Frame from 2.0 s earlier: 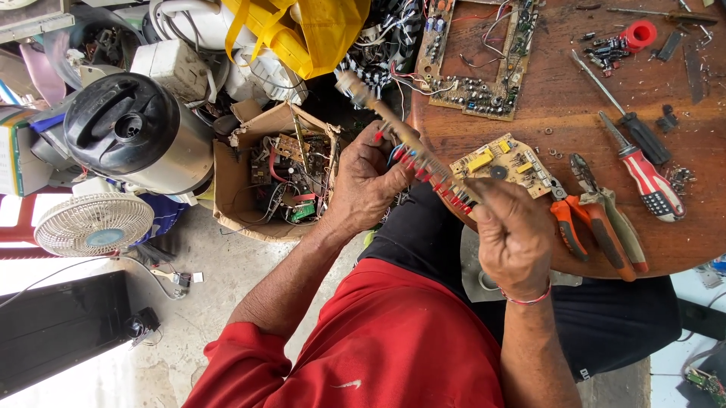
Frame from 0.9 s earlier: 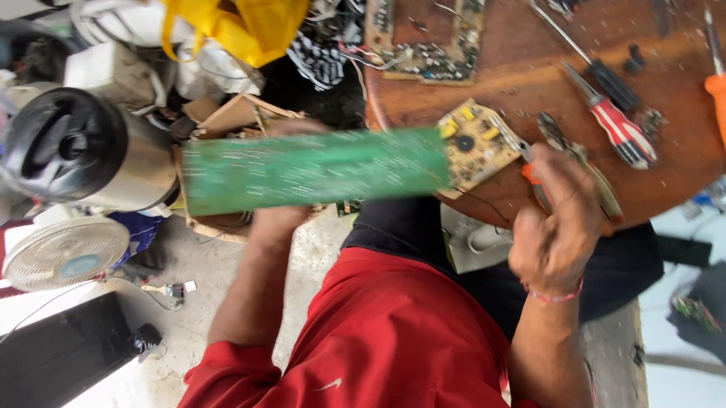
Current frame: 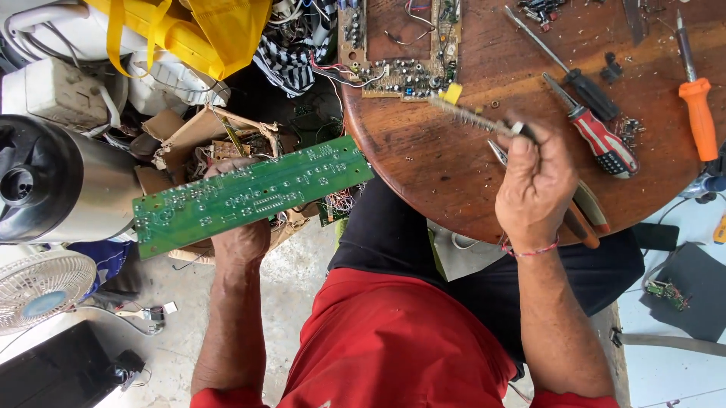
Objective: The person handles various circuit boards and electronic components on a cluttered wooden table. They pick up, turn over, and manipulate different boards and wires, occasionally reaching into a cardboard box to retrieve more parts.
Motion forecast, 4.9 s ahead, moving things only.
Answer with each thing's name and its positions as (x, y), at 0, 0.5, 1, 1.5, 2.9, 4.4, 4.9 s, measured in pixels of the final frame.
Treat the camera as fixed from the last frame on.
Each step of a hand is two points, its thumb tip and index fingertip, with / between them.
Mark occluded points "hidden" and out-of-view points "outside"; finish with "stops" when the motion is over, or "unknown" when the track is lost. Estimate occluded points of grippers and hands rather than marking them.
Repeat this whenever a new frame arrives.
long green circuit board: (254, 196) (279, 202) (338, 198) (398, 194) (490, 197) (495, 151) (495, 151)
tan circuit board with yellow capacitors: (482, 117) (401, 31) stops
small brown potentiometer board with wires: (667, 294) (667, 294) (667, 294) (667, 294) (667, 294) (650, 294) (681, 313)
orange needle-nose pliers: (501, 155) (501, 155) (537, 186) (563, 177) (560, 182) stops
worn orange and beige cutting pliers: (584, 210) (584, 210) (577, 171) (599, 162) (605, 183) stops
left hand: (287, 202)/(293, 180) (308, 205)/(313, 184) (349, 184)/(347, 162) (411, 176)/(408, 162) (396, 195)/(397, 183) unknown
right hand: (524, 147)/(511, 122) (419, 100)/(436, 66) (522, 207)/(551, 158) (547, 199)/(590, 150) (489, 228)/(551, 193) (664, 278)/(682, 289) (681, 299)/(693, 302)

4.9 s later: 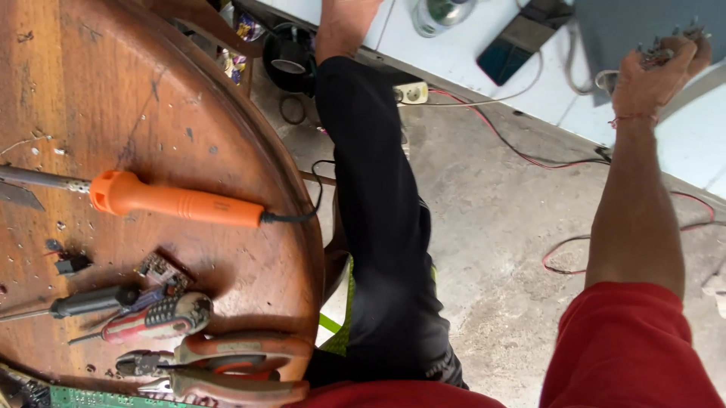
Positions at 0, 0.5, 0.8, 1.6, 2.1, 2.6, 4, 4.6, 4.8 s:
long green circuit board: (125, 400) (125, 400) (125, 400) outside outside stops
small brown potentiometer board with wires: (669, 50) outside outside outside outside outside outside outside outside
small metal nut: (130, 361) (130, 361) (130, 361) (130, 361) (130, 361) (124, 359) outside outside outside
right hand: (642, 52)/(658, 47) outside/(725, 403) outside outside outside (121, 370)/(122, 358) outside outside outside

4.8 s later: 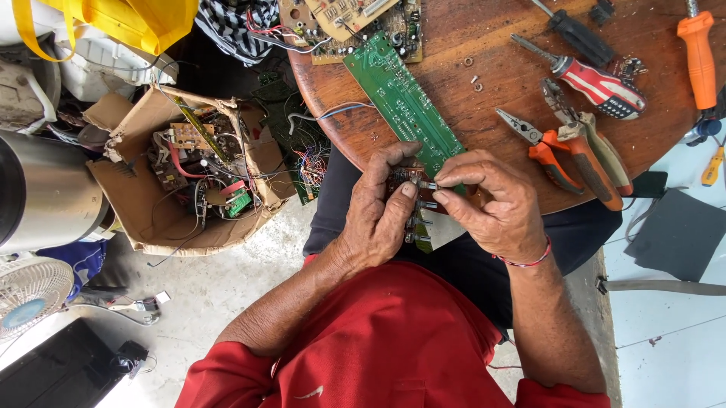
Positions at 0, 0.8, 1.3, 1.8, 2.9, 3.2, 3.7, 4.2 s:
small brown potentiometer board with wires: (411, 202) (426, 202) (424, 202) (427, 204) (439, 210) (438, 210) (435, 211) (433, 215)
small metal nut: (433, 186) (445, 195) (439, 194) (441, 197) (450, 202) (447, 205) (444, 206) (442, 209)
left hand: (407, 182)/(415, 144) (429, 194)/(436, 163) (424, 195)/(433, 167) (430, 199)/(436, 171) (440, 204)/(449, 182) (438, 209)/(446, 186) (434, 208)/(444, 186) (435, 217)/(447, 194)
right hand: (433, 191)/(436, 179) (442, 199)/(447, 185) (438, 199)/(444, 188) (442, 201)/(441, 189) (454, 212)/(456, 186) (448, 209)/(445, 201) (447, 211)/(447, 198) (447, 215)/(447, 213)

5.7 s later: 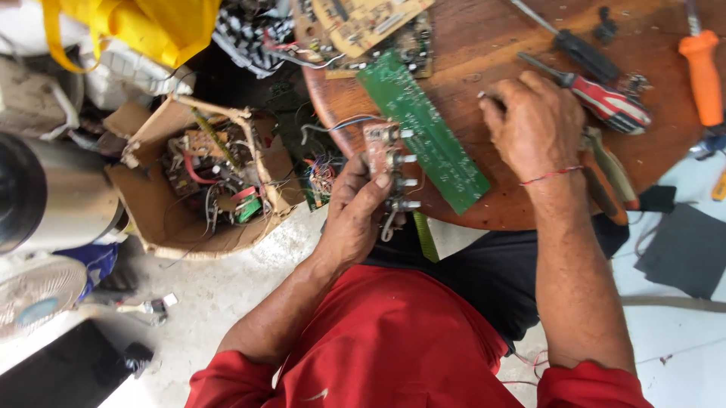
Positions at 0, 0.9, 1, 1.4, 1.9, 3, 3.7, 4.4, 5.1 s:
small brown potentiometer board with wires: (386, 170) (410, 178) (411, 181) (416, 185) (422, 187) stops
small metal nut: (484, 100) (448, 192) (446, 196) (439, 203) stops
left hand: (386, 179)/(389, 169) (416, 194)/(423, 179) (417, 201)/(427, 184) (433, 207)/(423, 183) (445, 214)/(426, 178) (434, 216)/(423, 182) (439, 206)/(428, 185) (443, 213)/(430, 186) (438, 208)/(431, 183)
right hand: (482, 105)/(499, 98) (447, 194)/(446, 183) (442, 197)/(443, 185) (439, 206)/(440, 193) (443, 198)/(447, 194) (438, 211)/(439, 203) (442, 205)/(444, 197) (439, 211)/(446, 203) (441, 211)/(445, 202)

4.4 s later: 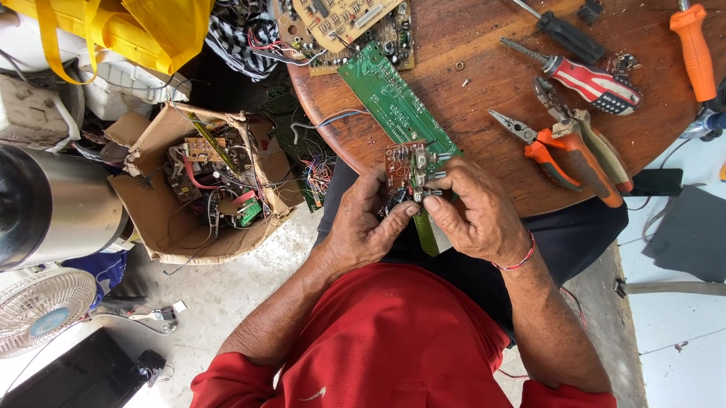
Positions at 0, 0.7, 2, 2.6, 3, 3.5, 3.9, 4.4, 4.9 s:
small brown potentiometer board with wires: (406, 177) (407, 175) (409, 178) (379, 176) (367, 162) (380, 159) (401, 176) (407, 194) (429, 195)
small metal nut: (459, 66) (459, 66) (459, 66) (459, 66) (457, 64) (424, 151) (438, 166) (428, 192) (446, 190)
left hand: (429, 201)/(414, 175) (422, 197)/(414, 171) (424, 201)/(416, 169) (392, 194)/(381, 163) (376, 185)/(368, 163) (399, 180)/(381, 161) (412, 202)/(407, 178) (445, 214)/(436, 188) (443, 217)/(425, 204)
right hand: (424, 200)/(432, 191) (427, 200)/(432, 191) (422, 200)/(424, 193) (464, 144)/(455, 139) (456, 69)/(466, 58) (432, 156)/(428, 146) (441, 170)/(440, 157) (425, 201)/(428, 188) (443, 201)/(452, 190)

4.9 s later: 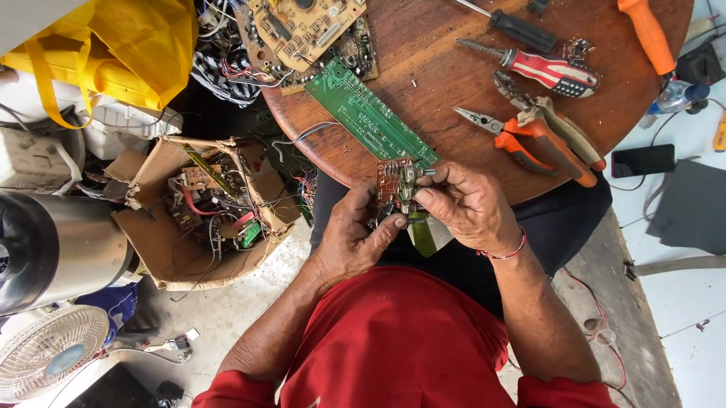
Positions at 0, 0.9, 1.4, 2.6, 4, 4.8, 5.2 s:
small brown potentiometer board with wires: (396, 193) (397, 193) (399, 194) (401, 193) (397, 195) (399, 192) (299, 171)
left hand: (412, 212)/(393, 202) (407, 210)/(396, 205) (417, 214)/(400, 199) (414, 213)/(404, 195) (415, 218)/(405, 199) (412, 214)/(402, 194) (314, 185)/(304, 166)
right hand: (417, 198)/(425, 187) (420, 197)/(423, 190) (426, 189)/(422, 190) (424, 193)/(421, 190) (420, 196)/(416, 192) (427, 188)/(420, 195) (408, 171)/(406, 137)

